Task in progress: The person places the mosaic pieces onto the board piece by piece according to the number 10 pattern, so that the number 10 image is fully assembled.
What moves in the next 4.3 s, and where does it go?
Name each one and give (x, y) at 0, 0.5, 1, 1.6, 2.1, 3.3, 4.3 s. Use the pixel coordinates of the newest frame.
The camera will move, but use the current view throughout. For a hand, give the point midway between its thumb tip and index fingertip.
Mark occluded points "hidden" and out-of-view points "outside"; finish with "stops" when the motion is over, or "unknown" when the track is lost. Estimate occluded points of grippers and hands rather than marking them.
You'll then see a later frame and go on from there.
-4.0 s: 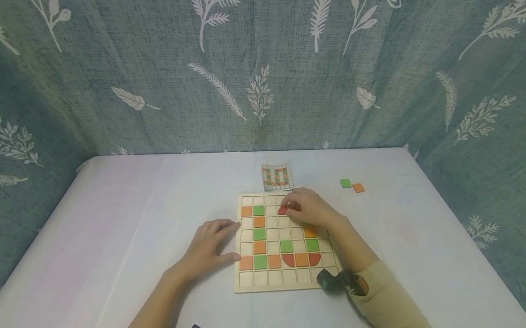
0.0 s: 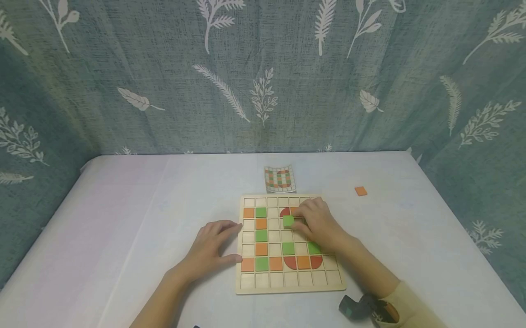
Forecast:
orange square mosaic tile: (361, 191) (361, 191) (361, 191) (361, 191) (361, 190) (358, 191) (328, 198)
right hand: (285, 220) (282, 222) (294, 212) (329, 192) (351, 187) (354, 191) (324, 199)

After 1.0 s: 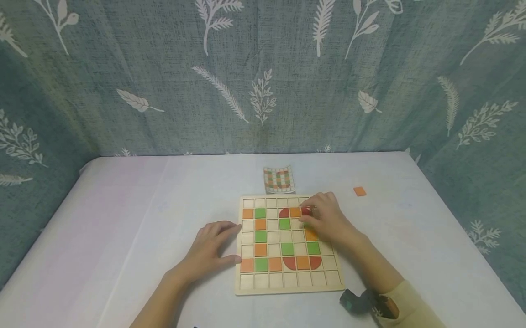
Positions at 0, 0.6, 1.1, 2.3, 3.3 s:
orange square mosaic tile: (359, 191) (360, 191) (360, 190) (356, 191) (327, 198)
right hand: (293, 212) (328, 192) (350, 187) (353, 191) (323, 199)

